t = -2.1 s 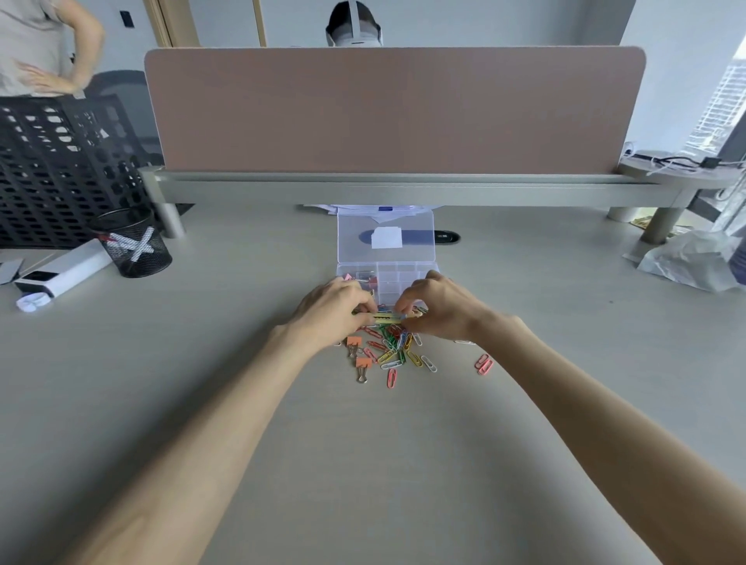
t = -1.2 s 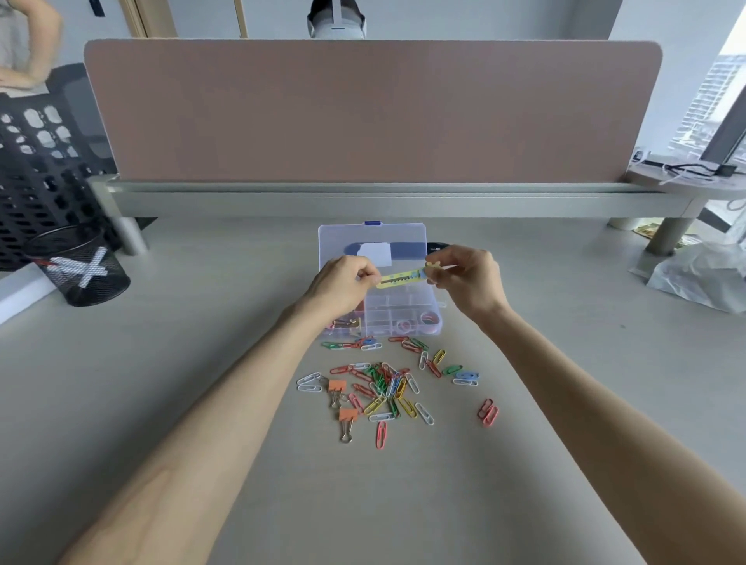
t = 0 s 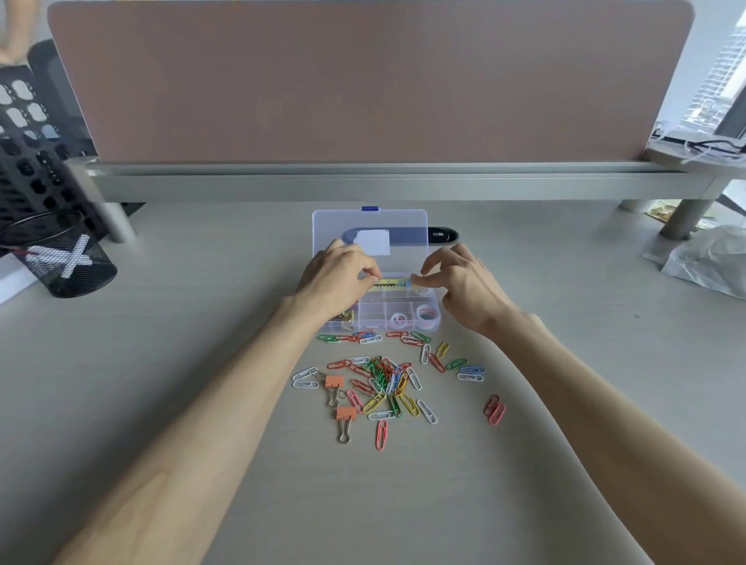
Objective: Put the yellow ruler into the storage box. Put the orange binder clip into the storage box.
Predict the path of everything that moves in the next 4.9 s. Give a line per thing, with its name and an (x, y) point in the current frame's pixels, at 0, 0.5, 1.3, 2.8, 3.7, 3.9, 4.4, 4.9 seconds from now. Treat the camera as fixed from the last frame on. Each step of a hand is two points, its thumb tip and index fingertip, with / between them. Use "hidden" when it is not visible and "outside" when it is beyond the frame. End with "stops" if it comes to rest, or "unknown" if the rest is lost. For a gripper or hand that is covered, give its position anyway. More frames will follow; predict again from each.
orange binder clip: (333, 386) (333, 386) (333, 386) (320, 372) (364, 302) hidden hidden hidden
orange binder clip: (345, 418) (345, 418) (345, 418) (349, 387) (372, 302) (380, 303) (367, 309) (368, 312)
left hand: (375, 270)/(379, 272) (361, 270)/(382, 269) (273, 369)/(288, 357) (327, 374)/(321, 376) (356, 305)/(363, 298) (360, 295)/(372, 288) (357, 302)/(364, 297) (359, 304)/(369, 301)
right hand: (455, 289)/(413, 272) (477, 285)/(431, 274) (444, 364)/(417, 352) (360, 397)/(362, 399) (374, 309)/(380, 305) (380, 308)/(387, 304) (378, 310)/(374, 307) (391, 305)/(370, 313)

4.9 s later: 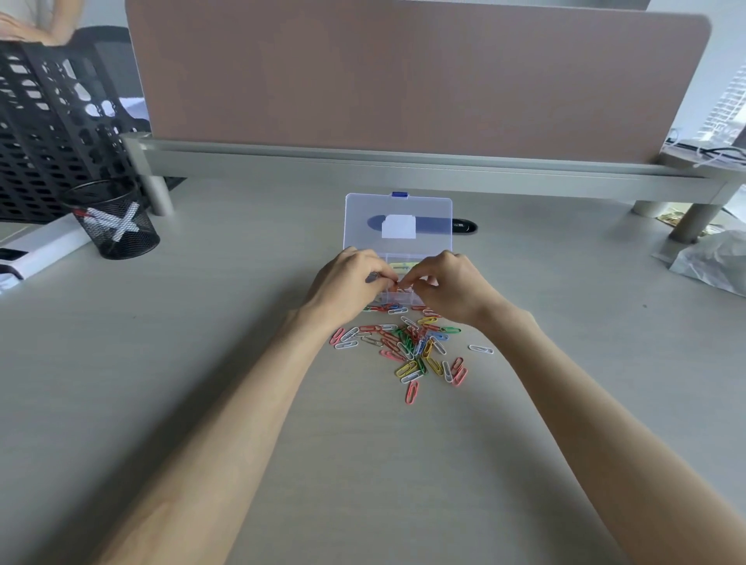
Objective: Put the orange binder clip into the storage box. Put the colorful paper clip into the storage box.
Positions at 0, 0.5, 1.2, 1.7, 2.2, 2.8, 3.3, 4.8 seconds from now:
left hand: (389, 277)/(397, 276) (376, 273)/(396, 276) (361, 264)/(388, 264) (325, 307)/(342, 307) (373, 326)/(372, 315) (368, 312)/(379, 303) (367, 315)/(381, 300) (412, 364)/(400, 321)
right hand: (419, 279)/(399, 287) (447, 281)/(405, 281) (450, 271)/(416, 266) (465, 311)/(439, 304) (455, 320)/(440, 303) (441, 326)/(408, 301) (445, 335)/(401, 311) (412, 365)/(399, 341)

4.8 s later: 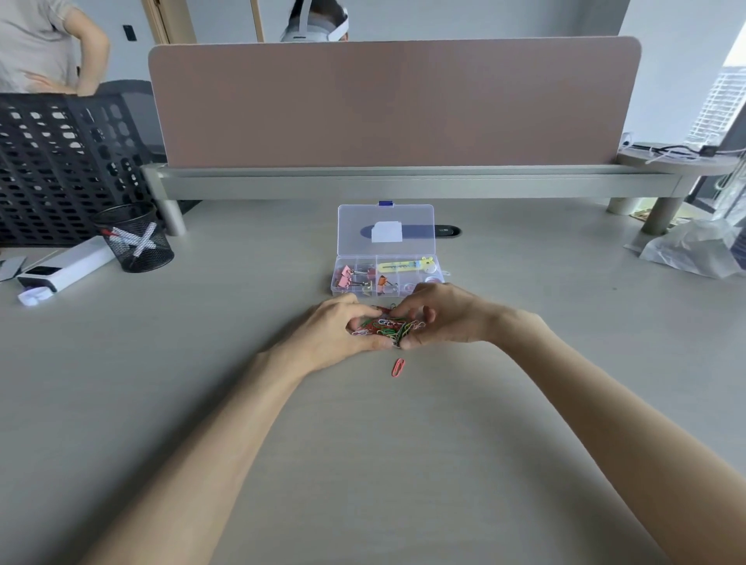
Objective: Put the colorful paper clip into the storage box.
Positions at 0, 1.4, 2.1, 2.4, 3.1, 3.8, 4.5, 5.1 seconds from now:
bunch of colorful paper clips: (388, 328) (402, 261) (408, 259) (409, 264) (406, 264) (405, 276) stops
left hand: (397, 342)/(387, 310) (388, 269)/(382, 275) (407, 256)/(400, 258) (409, 265)/(400, 267) (403, 257)/(402, 258) (370, 254)/(390, 261) (335, 313)/(342, 301) (376, 328)/(370, 304)
right hand: (398, 344)/(387, 326) (422, 266)/(416, 260) (424, 264)/(417, 262) (423, 270)/(415, 266) (423, 261)/(415, 260) (441, 248)/(417, 254) (425, 313)/(415, 313) (399, 329)/(396, 317)

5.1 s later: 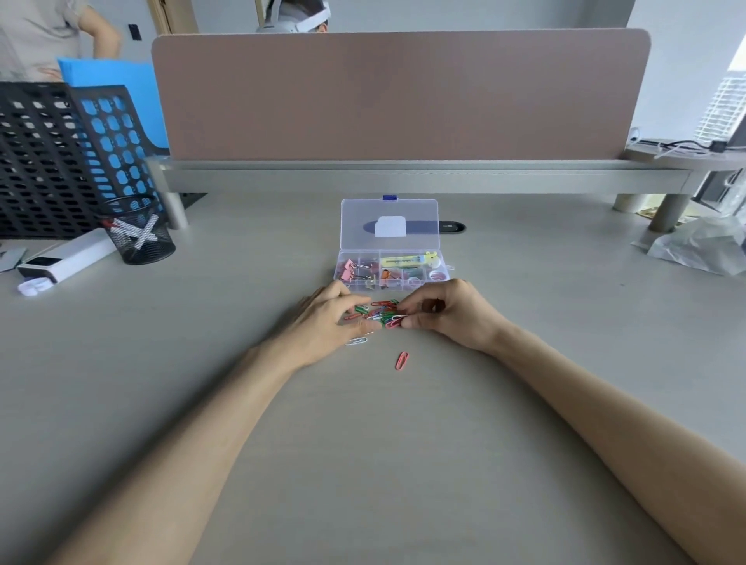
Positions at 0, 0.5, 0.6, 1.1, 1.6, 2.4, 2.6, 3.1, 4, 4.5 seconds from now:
bunch of colorful paper clips: (380, 313) (380, 321) (380, 323) (377, 323) (379, 317) (384, 291) (386, 264) (409, 246) (408, 255) (404, 266)
left hand: (378, 322)/(373, 298) (369, 336)/(365, 307) (365, 338)/(359, 298) (367, 329)/(366, 309) (374, 319)/(370, 316) (373, 296)/(364, 297) (369, 271)/(361, 275) (403, 253)/(396, 256) (403, 259)/(399, 257) (389, 253)/(397, 256)
right hand: (403, 323)/(399, 311) (391, 361)/(380, 304) (395, 362)/(382, 306) (387, 339)/(380, 315) (386, 322)/(378, 314) (402, 287)/(394, 283) (415, 268)/(405, 260) (426, 240)/(420, 238) (416, 263)/(412, 260) (432, 247)/(420, 247)

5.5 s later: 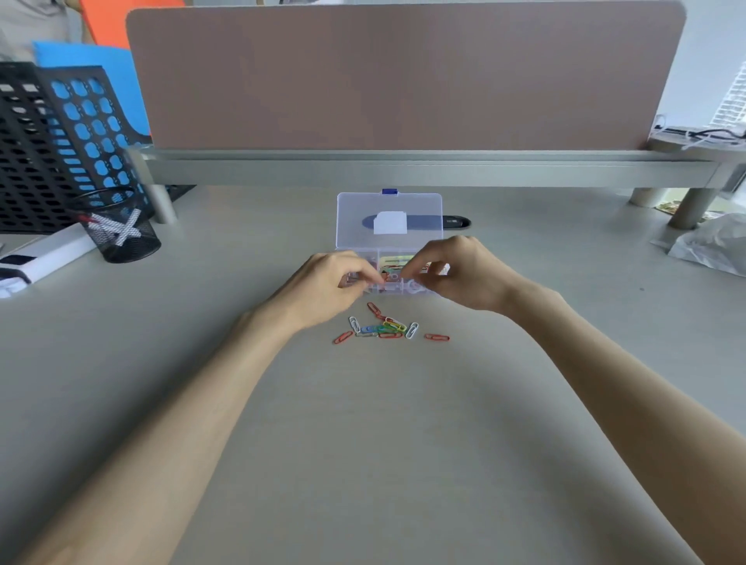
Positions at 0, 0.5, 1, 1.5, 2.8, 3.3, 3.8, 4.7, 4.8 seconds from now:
bunch of colorful paper clips: (384, 328) (382, 328) (380, 327) (383, 327) (387, 322) (391, 319) (390, 310) (389, 322) (389, 324)
left hand: (364, 282)/(381, 284) (347, 330)/(353, 329) (342, 321)/(345, 324) (339, 326)/(344, 329) (382, 328)/(381, 318) (380, 321)/(378, 319) (375, 314)/(370, 319) (369, 326)/(367, 322) (370, 333)/(369, 321)
right hand: (423, 277)/(404, 278) (440, 347)/(437, 342) (408, 339)/(400, 326) (434, 324)/(428, 322) (400, 323)/(390, 321) (406, 323)/(408, 319) (418, 305)/(412, 305) (413, 318)/(410, 318) (411, 325)/(408, 319)

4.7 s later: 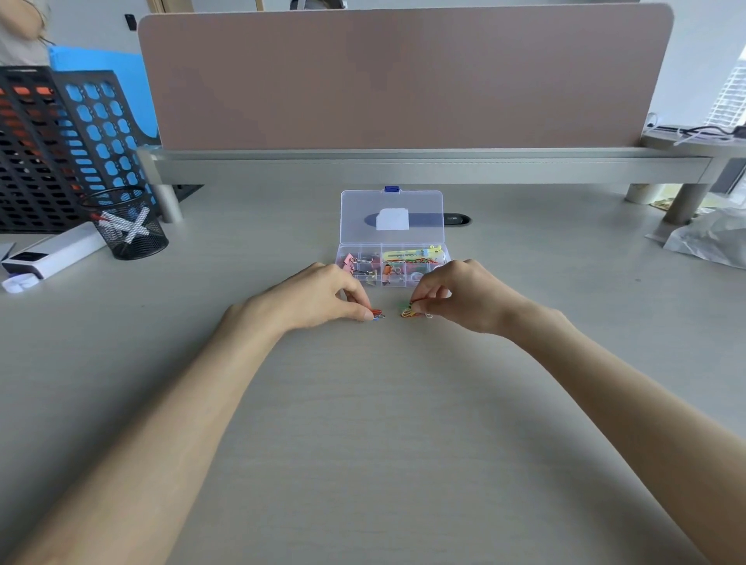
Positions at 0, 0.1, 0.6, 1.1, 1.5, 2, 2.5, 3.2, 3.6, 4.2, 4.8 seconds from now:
bunch of colorful paper clips: (393, 312) (394, 314) (395, 314) (392, 312) (392, 311) (393, 307) (394, 298) (420, 239) (417, 243) (412, 259) (412, 259)
left hand: (374, 315)/(371, 312) (375, 322)/(374, 311) (373, 316)/(375, 309) (374, 305)/(372, 306) (374, 299)/(364, 301) (369, 297)/(364, 301) (368, 305)/(364, 308) (406, 239)/(404, 248) (410, 237)/(408, 241) (405, 252)/(401, 247) (402, 299)/(399, 293)
right hand: (417, 308)/(414, 308) (414, 314)/(411, 309) (397, 327)/(410, 312) (406, 313)/(409, 312) (411, 313)/(412, 310) (421, 312)/(409, 313) (427, 297)/(416, 301) (436, 245)/(436, 243) (430, 250)/(427, 247) (429, 245)/(423, 249) (426, 289)/(424, 296)

